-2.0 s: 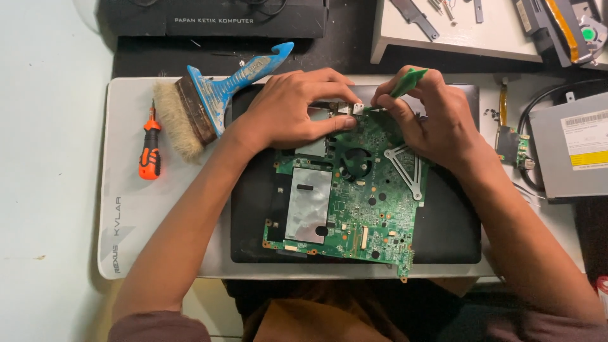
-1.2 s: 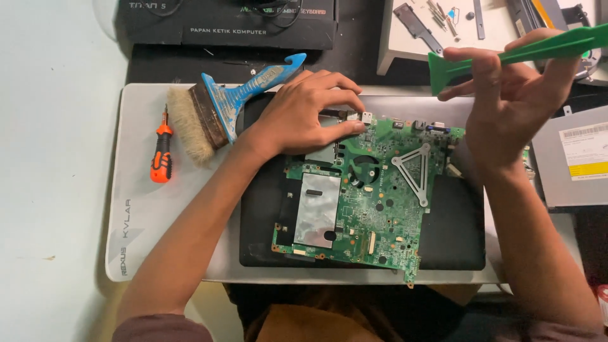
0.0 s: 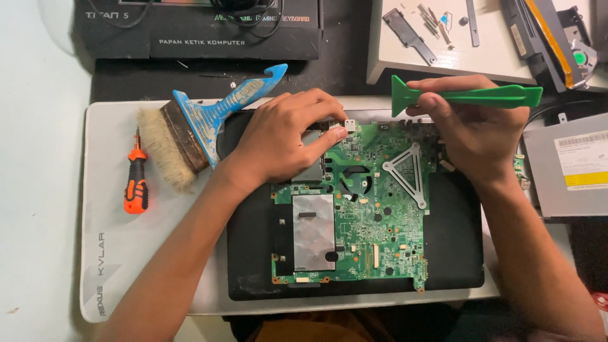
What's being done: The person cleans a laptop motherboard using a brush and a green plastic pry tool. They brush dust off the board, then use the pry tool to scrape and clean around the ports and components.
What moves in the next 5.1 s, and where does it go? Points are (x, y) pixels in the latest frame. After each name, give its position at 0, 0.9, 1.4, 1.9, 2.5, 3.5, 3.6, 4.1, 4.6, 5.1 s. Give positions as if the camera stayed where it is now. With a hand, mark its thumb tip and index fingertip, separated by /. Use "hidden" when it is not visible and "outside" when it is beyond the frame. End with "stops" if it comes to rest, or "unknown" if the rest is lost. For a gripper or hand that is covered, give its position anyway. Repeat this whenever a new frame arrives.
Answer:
green plastic pry tool: (465, 97) (444, 133) (443, 116) hidden hidden hidden hidden hidden hidden hidden
left hand: (342, 130)/(341, 124) (341, 132)/(342, 126) (339, 124)/(341, 124) (334, 124)/(334, 126) (336, 122)/(333, 125) (336, 120)/(330, 125) (336, 119)/(331, 126) (334, 119)/(329, 126) (319, 118)/(332, 120) (315, 123)/(335, 122)
right hand: (421, 98)/(423, 86) (401, 138)/(409, 134) (456, 111)/(434, 91) (381, 168)/(356, 150) (376, 151)/(369, 157) (355, 153)/(359, 163) (351, 143)/(365, 160) (346, 137)/(364, 160) (336, 142)/(362, 150) (336, 144)/(370, 148)

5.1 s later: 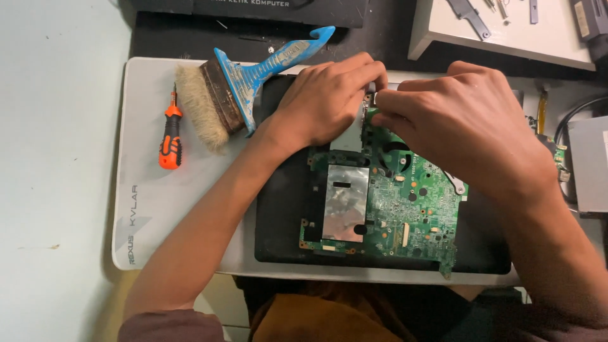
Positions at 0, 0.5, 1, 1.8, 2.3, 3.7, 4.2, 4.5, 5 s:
green plastic pry tool: hidden (416, 105) (519, 102) (412, 136) (400, 115) (378, 138) (381, 134) (379, 138) (379, 144)
left hand: (355, 91)/(376, 91) (359, 87)/(375, 91) (358, 84)/(372, 88) (358, 85)/(371, 89) (355, 86)/(366, 91) (362, 90)/(356, 96) stops
right hand: (375, 114)/(411, 120) (401, 137)/(402, 86) (517, 104)/(491, 83) (402, 148)/(405, 109) (399, 115)/(398, 107) (396, 133)/(379, 135) (396, 131)/(376, 126) (393, 135)/(377, 134) (398, 139)/(377, 136)

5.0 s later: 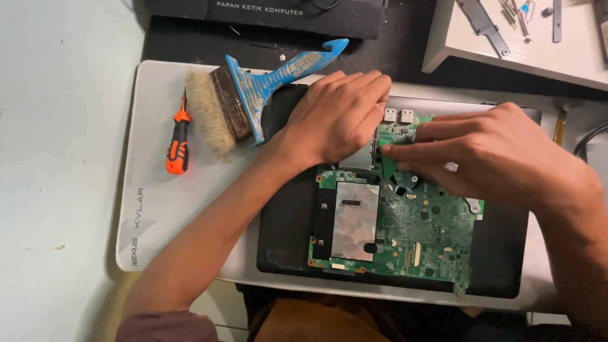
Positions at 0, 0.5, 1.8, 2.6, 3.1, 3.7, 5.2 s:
green plastic pry tool: (391, 160) (394, 147) (391, 150) (388, 145) (402, 142) (413, 92) hidden
left hand: (376, 105)/(370, 112) (375, 105)/(368, 111) (374, 104)/(368, 111) (374, 104)/(367, 110) (379, 102)/(368, 111) (376, 101)/(371, 105) (387, 108)/(374, 99)
right hand: (411, 156)/(389, 151) (405, 146)/(388, 141) (404, 145)/(386, 143) (396, 145)/(379, 137) (415, 143)/(394, 130) (415, 98)/(414, 80) unknown

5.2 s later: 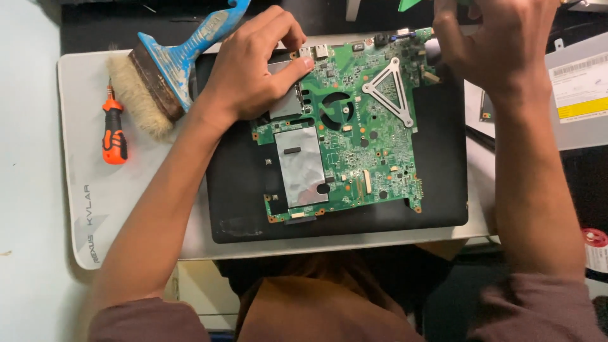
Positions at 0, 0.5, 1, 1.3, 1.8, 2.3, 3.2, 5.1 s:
green plastic pry tool: hidden outside outside outside (478, 6) (391, 100) (441, 26) (292, 147)
blue-handled brush: (173, 62) (173, 62) (173, 62) (173, 62) (175, 45) (116, 10) (187, 21) hidden
left hand: (309, 61)/(294, 54) (296, 33)/(287, 46) (286, 22)/(287, 37) (289, 44)/(292, 36) (218, 0)/(193, 7) outside (227, 24)/outside unknown

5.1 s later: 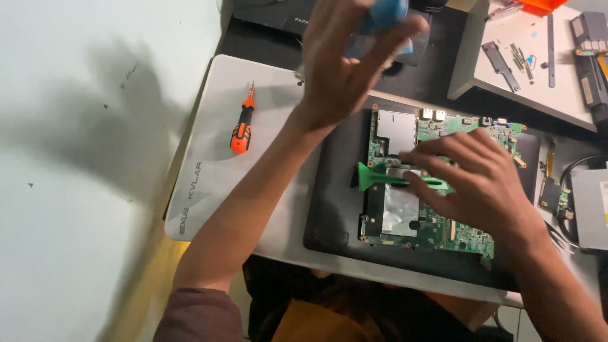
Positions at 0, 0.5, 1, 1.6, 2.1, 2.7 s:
blue-handled brush: hidden (419, 85) (420, 64) (475, 95) (488, 87) (482, 89)
right hand: (404, 179)/(397, 164) (407, 114)/(432, 114) (426, 91)/(451, 83) (458, 99)/(480, 86) (460, 95)/(452, 60) (460, 90)/(462, 68)

